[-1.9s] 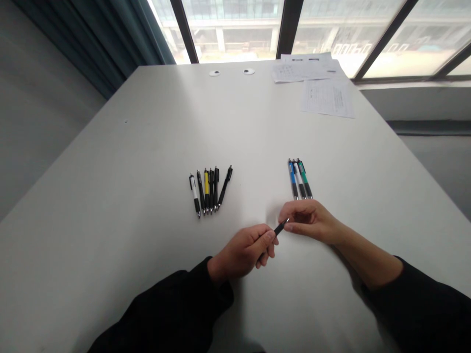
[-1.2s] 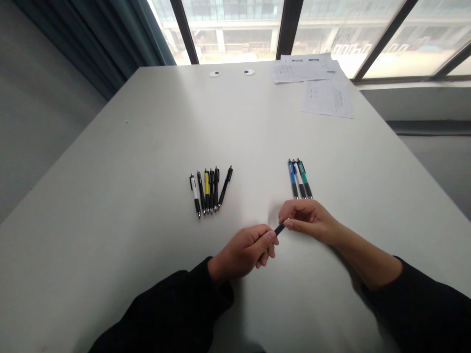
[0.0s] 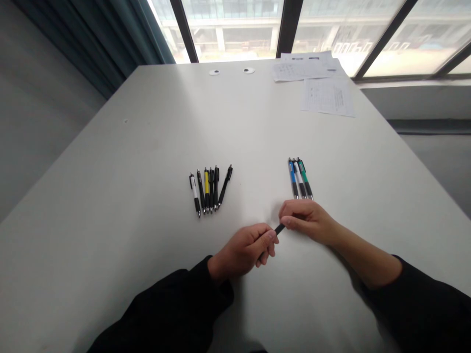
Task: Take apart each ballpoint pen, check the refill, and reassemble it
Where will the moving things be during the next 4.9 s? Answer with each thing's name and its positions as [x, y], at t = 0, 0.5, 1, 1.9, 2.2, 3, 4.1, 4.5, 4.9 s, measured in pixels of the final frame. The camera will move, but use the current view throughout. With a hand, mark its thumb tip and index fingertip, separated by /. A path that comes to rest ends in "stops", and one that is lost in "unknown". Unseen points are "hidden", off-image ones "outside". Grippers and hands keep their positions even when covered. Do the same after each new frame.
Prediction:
green pen with black grip: [275, 232] [275, 232] [274, 234] [250, 209] [248, 226] [248, 223] [288, 178] stops
left hand: [277, 231]/[277, 245] [277, 231]/[277, 245] [278, 236]/[273, 249] [238, 203]/[246, 196] [250, 204]/[250, 187] [249, 202]/[244, 188] [244, 200]/[245, 201] [245, 201]/[246, 203] [244, 203]/[240, 205]
right hand: [283, 220]/[289, 229] [284, 220]/[285, 227] [281, 224]/[292, 233] [280, 210]/[278, 236] [262, 246]/[257, 253] [259, 245]/[266, 254] [289, 201]/[298, 211] [289, 201]/[297, 212] [286, 206]/[295, 218]

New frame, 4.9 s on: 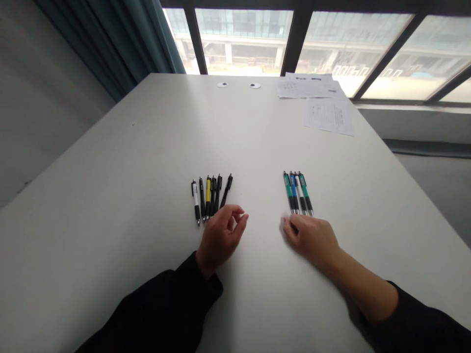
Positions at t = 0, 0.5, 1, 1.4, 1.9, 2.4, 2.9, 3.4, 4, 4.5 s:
black ballpoint pen: [226, 191] [224, 195] [261, 219] [262, 210] [262, 210] [262, 211] [263, 213] [263, 216] stops
left hand: [244, 214]/[241, 216] [227, 205]/[221, 202] [247, 225]/[247, 222] [238, 212]/[237, 206] [233, 208]/[237, 206] [232, 209]/[234, 217] [231, 209]/[233, 222] [231, 211]/[231, 229] [233, 213]/[228, 237] [233, 214]/[228, 239]
right hand: [285, 219]/[294, 232] [280, 224]/[291, 236] [289, 222]/[289, 208] [292, 216]/[291, 211] [294, 213]/[291, 211] [293, 213]/[291, 216] [293, 213]/[291, 221] [294, 213]/[293, 225] [296, 212]/[297, 233] [297, 213]/[299, 236]

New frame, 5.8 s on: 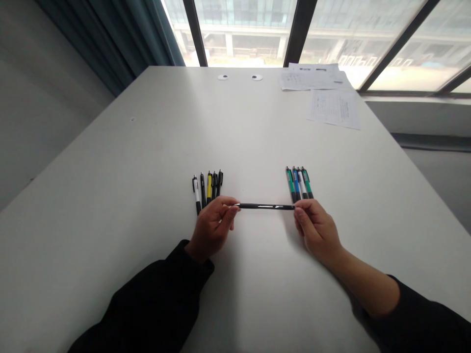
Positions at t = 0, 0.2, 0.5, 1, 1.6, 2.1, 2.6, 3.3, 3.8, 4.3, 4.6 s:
black ballpoint pen: [266, 207] [266, 206] [252, 222] [267, 236] [267, 235] [267, 235] [262, 240] [261, 237] [252, 232] [262, 237] hidden
left hand: [236, 209]/[238, 207] [237, 208]/[239, 202] [249, 212]/[256, 211] [270, 240]/[263, 253] [268, 238]/[261, 254] [268, 237]/[271, 244] [270, 251]/[273, 238] [267, 243]/[270, 242] [265, 232]/[263, 239] [268, 235]/[268, 247] [266, 240]/[260, 247]
right hand: [296, 210]/[294, 211] [295, 210]/[293, 210] [270, 253]/[277, 251] [277, 232]/[276, 238] [276, 233]/[274, 231] [278, 232]/[273, 233] [276, 238]/[276, 233] [278, 238]/[280, 234] [274, 233]/[269, 233] [275, 236]/[270, 231] [284, 225]/[284, 228]

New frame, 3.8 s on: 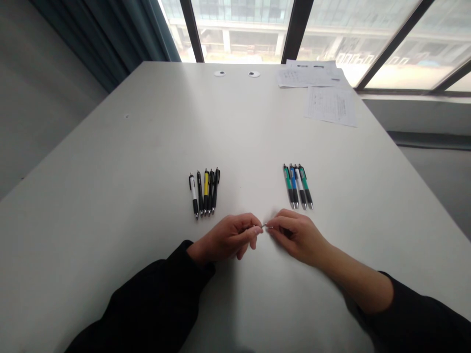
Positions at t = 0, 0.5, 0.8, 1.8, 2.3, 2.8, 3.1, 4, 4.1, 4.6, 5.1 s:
black ballpoint pen: [249, 229] [259, 234] hidden hidden [225, 235] [237, 229] [277, 249] [265, 249] [265, 249] [265, 249] [274, 246]
thin pen refill: hidden hidden [267, 229] [268, 230] [275, 232] [269, 225] [272, 225] [268, 226] [268, 227] [267, 228] [291, 234]
small metal spring: hidden hidden [274, 224] [267, 212] [263, 207] stops
left hand: [261, 229]/[260, 236] [265, 233]/[265, 244] [263, 238]/[257, 245] [263, 240]/[259, 247] [240, 209]/[242, 215] [251, 229]/[256, 221] [277, 255]/[282, 247] [240, 218]/[239, 219] [249, 229]/[245, 227] [252, 236]/[249, 238] [274, 254]/[272, 249]
right hand: [271, 230]/[266, 231] [272, 233]/[266, 229] [280, 222]/[281, 226] [278, 232]/[270, 228] [296, 229]/[292, 232] [286, 228]/[279, 225] [287, 225]/[284, 226] [285, 229]/[281, 226] [284, 229]/[282, 228] [286, 231]/[287, 233] [306, 218]/[303, 218]

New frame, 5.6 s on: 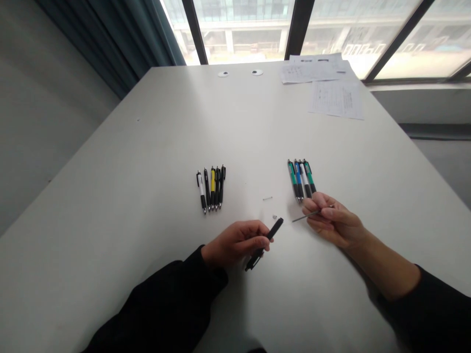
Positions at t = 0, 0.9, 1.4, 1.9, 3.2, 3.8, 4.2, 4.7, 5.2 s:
thin pen refill: [304, 217] [293, 224] [292, 226] hidden hidden hidden hidden hidden hidden
silver pen tip cone: [274, 218] [274, 218] [274, 218] [274, 218] hidden hidden hidden hidden [287, 208]
small metal spring: [267, 198] [267, 198] [267, 198] [267, 198] [272, 201] [274, 216] hidden hidden hidden
left hand: [273, 242]/[269, 247] [275, 246]/[274, 252] [275, 246]/[275, 250] [276, 249]/[274, 252] [269, 240]/[273, 236] [270, 241]/[274, 238] [270, 240]/[274, 236] [270, 239]/[272, 238] [273, 240]/[271, 243]
right hand: [321, 209]/[325, 211] [303, 222]/[298, 218] [292, 231]/[294, 230] [290, 230]/[292, 231] [276, 199]/[276, 197] [281, 203]/[279, 200] [277, 217]/[275, 213] [275, 226]/[276, 227] [289, 213]/[285, 203]

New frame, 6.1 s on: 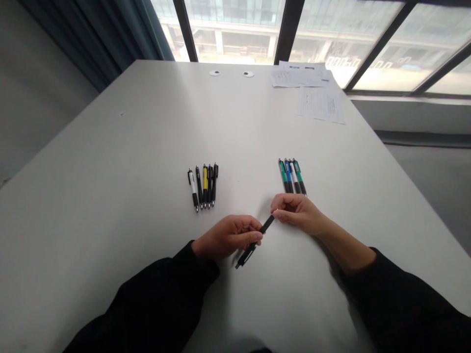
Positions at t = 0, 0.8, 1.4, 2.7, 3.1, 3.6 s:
black ballpoint pen: [255, 241] [256, 239] [255, 238] [243, 212] [248, 220] [254, 232]
left hand: [266, 237]/[263, 240] [266, 235]/[262, 240] [266, 236]/[262, 237] [240, 201]/[237, 185] [246, 209]/[237, 177] [251, 222]/[250, 183]
right hand: [273, 215]/[276, 216] [274, 211]/[270, 212] [275, 208]/[276, 218] [257, 235]/[251, 240] [260, 246]/[245, 234] [264, 277]/[240, 254]

